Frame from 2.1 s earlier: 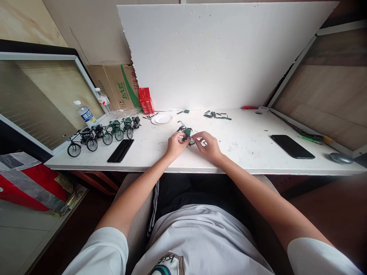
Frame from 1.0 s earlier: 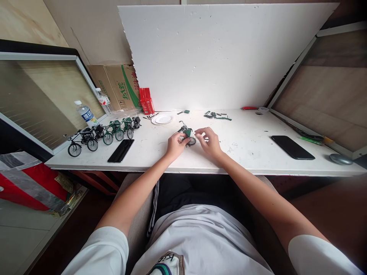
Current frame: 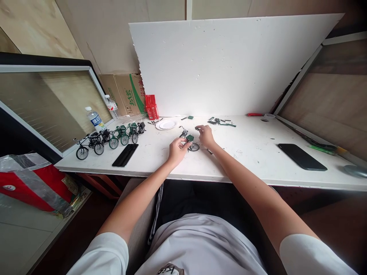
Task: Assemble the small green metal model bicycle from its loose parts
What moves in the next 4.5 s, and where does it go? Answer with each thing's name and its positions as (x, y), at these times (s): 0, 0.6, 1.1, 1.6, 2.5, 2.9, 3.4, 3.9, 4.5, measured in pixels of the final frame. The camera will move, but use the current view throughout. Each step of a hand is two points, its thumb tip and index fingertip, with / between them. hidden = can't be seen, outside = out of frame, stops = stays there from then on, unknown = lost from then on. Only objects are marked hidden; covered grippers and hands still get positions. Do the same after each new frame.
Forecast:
small dark bicycle part: (198, 129) (201, 140) (200, 138) (197, 144) (194, 144) (192, 145) (191, 146) (191, 145) hidden
left hand: (192, 142)/(187, 143) (191, 142)/(186, 142) (190, 140)/(185, 140) (188, 138)/(184, 140) (182, 140)/(184, 139) (181, 139)/(181, 136) (187, 143)/(188, 140) (189, 143)/(189, 140) (191, 142)/(187, 141)
right hand: (201, 131)/(196, 129) (201, 141)/(199, 136) (196, 142)/(195, 142) (199, 138)/(195, 144) (194, 144)/(192, 142) (193, 146)/(192, 145) stops

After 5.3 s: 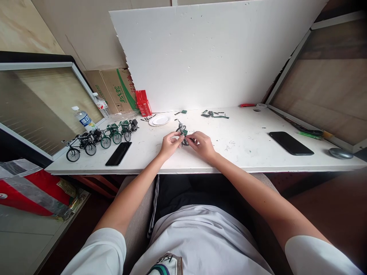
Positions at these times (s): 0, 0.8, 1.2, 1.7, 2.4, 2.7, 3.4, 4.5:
right hand: (188, 139)/(186, 140) (185, 144)/(183, 141) (184, 144)/(183, 135) (185, 143)/(185, 142) (184, 143)/(185, 135) (184, 143)/(183, 138) (188, 140)/(181, 138) (203, 138)/(205, 139)

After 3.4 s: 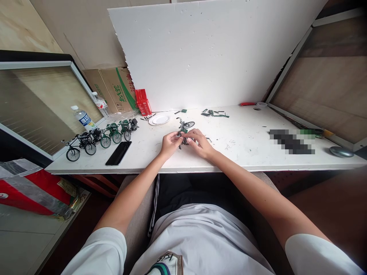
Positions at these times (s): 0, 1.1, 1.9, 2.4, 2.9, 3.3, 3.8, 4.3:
right hand: (188, 139)/(181, 137) (203, 137)/(206, 138) (191, 136)/(190, 135) (190, 137)/(189, 137) (190, 138)/(190, 139) stops

